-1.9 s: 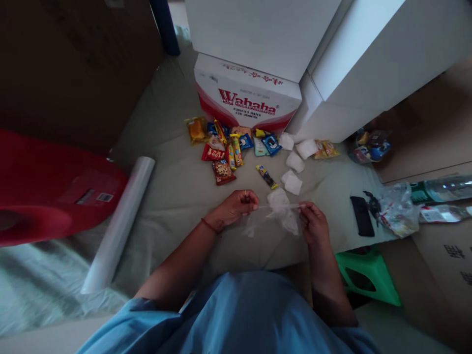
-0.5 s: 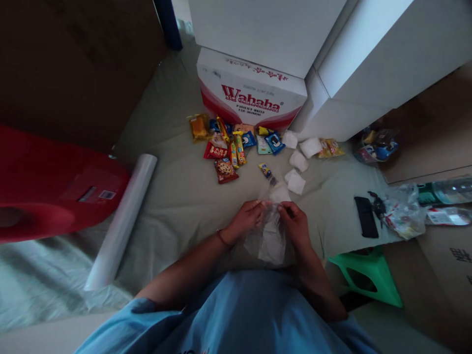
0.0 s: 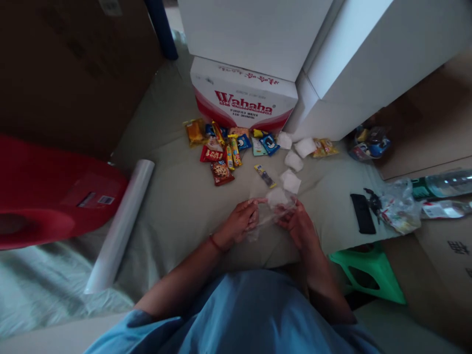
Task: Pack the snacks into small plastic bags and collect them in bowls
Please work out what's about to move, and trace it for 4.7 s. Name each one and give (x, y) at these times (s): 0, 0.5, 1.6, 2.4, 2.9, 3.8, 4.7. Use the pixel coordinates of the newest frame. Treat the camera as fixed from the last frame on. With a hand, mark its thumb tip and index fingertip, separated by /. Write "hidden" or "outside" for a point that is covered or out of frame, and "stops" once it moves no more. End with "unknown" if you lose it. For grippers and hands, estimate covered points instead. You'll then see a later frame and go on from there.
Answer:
clear plastic bag: (268, 208) (248, 229) (245, 232) stops
yellow-orange snack packet: (195, 132) (195, 132) (195, 132) (195, 132) (186, 128) (240, 209) (249, 210)
clear plastic bag: (277, 199) (277, 199) (296, 186) stops
left hand: (262, 200)/(268, 201) (222, 211)/(224, 218) (235, 228)/(234, 209) (230, 230)/(227, 207) (229, 228)/(227, 208) (228, 231)/(225, 209) (214, 237)/(221, 221)
right hand: (296, 205)/(289, 199) (277, 214)/(279, 208) (288, 193)/(285, 187) (253, 147)/(252, 146) (185, 134)/(195, 128) (254, 214)/(240, 202) (276, 255)/(268, 241)

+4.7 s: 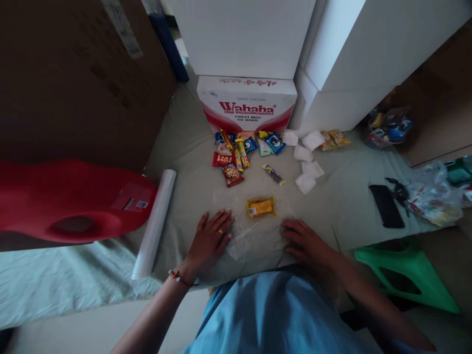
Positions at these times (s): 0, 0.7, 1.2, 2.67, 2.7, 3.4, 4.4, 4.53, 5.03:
clear plastic bag: (257, 233) (257, 233) (257, 233) (239, 210) (239, 210) (267, 208) hidden hidden (346, 165)
yellow-orange snack packet: (260, 207) (254, 211) (257, 212) (244, 210) (244, 210) (267, 210) hidden hidden (346, 166)
left hand: (229, 234)/(235, 219) (229, 233)/(233, 215) (225, 248)/(234, 236) (228, 204)/(227, 201) (227, 205)/(227, 203) (260, 214)/(265, 210) (233, 235)/(239, 229) (227, 233)/(231, 227) (214, 248)/(218, 240)
right hand: (289, 250)/(280, 236) (261, 218)/(254, 203) (290, 240)/(285, 236) (259, 216)/(250, 216) (260, 218)/(251, 217) (278, 209)/(273, 204) (235, 215)/(239, 201) (243, 213)/(240, 205) (353, 167)/(356, 158)

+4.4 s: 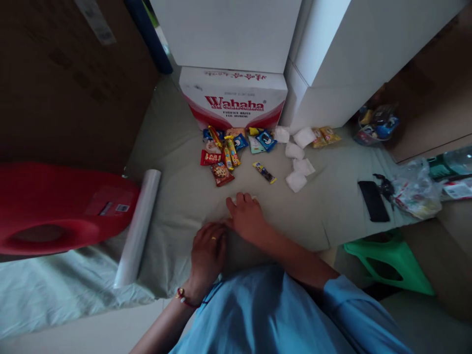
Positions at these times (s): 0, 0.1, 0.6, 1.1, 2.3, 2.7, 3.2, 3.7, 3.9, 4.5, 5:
clear plastic bag: hidden hidden (336, 163) (328, 148) stops
yellow-orange snack packet: hidden hidden (336, 163) (328, 148) stops
clear plastic bag: (296, 181) (296, 181) (296, 181) (296, 181) (293, 182) (263, 207) (271, 206) (270, 224) (282, 216) (283, 197) (266, 189)
left hand: (223, 237)/(229, 230) (217, 235)/(221, 229) (203, 251)/(207, 242) (203, 249)/(207, 241) (268, 206)/(267, 206) (262, 204)/(258, 206) (252, 198)/(254, 199) (266, 225)/(267, 213) (262, 226)/(264, 216) (252, 200)/(248, 203) (250, 196)/(251, 202)
right hand: (225, 217)/(229, 202) (233, 214)/(230, 206) (342, 164)/(345, 155) (340, 143)/(336, 140) (297, 179)/(295, 179) (271, 204)/(266, 202) (292, 208)/(293, 206) (279, 214)/(276, 213) (308, 203)/(309, 199) (332, 192)/(323, 189) (266, 205)/(267, 207)

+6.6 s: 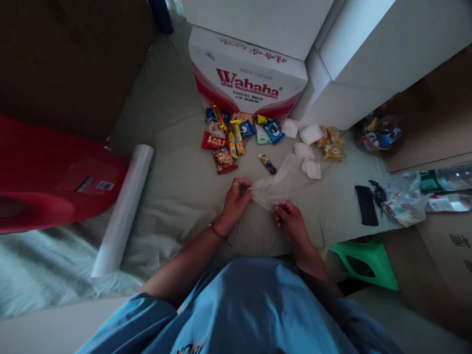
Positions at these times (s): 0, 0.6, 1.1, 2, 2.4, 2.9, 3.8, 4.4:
clear plastic bag: (276, 184) (279, 185) (281, 189) (260, 201) (262, 200) (257, 210) (261, 215) (261, 215)
left hand: (252, 193)/(252, 186) (266, 202)/(265, 203) (265, 204)/(265, 203) (207, 223)/(208, 207) (256, 187)/(249, 187) (216, 194)/(206, 183) (242, 214)/(243, 193) (241, 213)/(242, 194)
right hand: (274, 207)/(275, 208) (275, 213)/(277, 209) (284, 218)/(282, 214) (303, 215)/(301, 202) (280, 192)/(275, 193) (294, 190)/(292, 196) (260, 163)/(264, 160) (230, 135)/(238, 126)

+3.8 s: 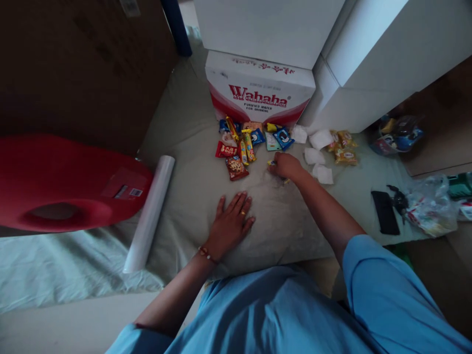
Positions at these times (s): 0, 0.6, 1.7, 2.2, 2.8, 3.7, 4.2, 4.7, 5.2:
dark blue and yellow snack stick: (276, 169) hidden hidden hidden (282, 214) (281, 213) (282, 214) (274, 217) (280, 214)
yellow snack stick: (249, 148) (245, 140) hidden (269, 187) (270, 198) (271, 199) (280, 199) stops
yellow snack stick: (243, 152) (241, 153) hidden (267, 189) (280, 208) (274, 204) (282, 206) stops
left hand: (253, 219)/(254, 199) (252, 218)/(253, 200) (251, 219)/(252, 202) (251, 219)/(251, 201) (251, 218)/(251, 201) (251, 218)/(251, 200) (251, 217)/(251, 200) (251, 217)/(251, 200) (238, 253)/(250, 234)
right hand: (270, 169)/(274, 166) (241, 144)/(249, 135) unknown

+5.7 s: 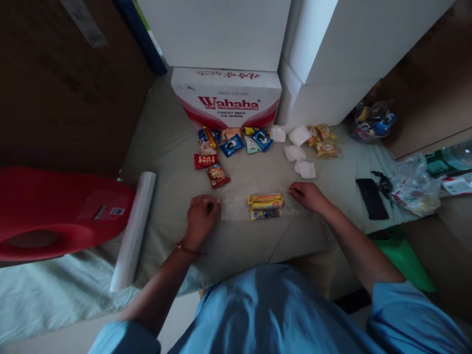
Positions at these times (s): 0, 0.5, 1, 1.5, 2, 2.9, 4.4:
clear plastic bag: (260, 206) (261, 197) (254, 204) (261, 207) (263, 206) (270, 200) (268, 199)
dark blue and yellow snack stick: (265, 213) (265, 213) (257, 213) (258, 216) (260, 214) (273, 206) (271, 205)
yellow snack stick: (265, 205) (265, 205) (255, 205) (260, 207) (263, 209) (268, 202) (268, 199)
left hand: (218, 202)/(217, 205) (235, 213)/(249, 206) (238, 207)/(237, 194) (229, 222)/(236, 229) (238, 222)/(234, 220) (270, 223)/(273, 202) (240, 207)/(237, 201)
right hand: (290, 192)/(288, 195) (262, 180)/(259, 167) (261, 210)/(260, 211) (262, 209)/(254, 206) (263, 222)/(255, 220) (283, 189)/(289, 188) (273, 199)/(268, 201)

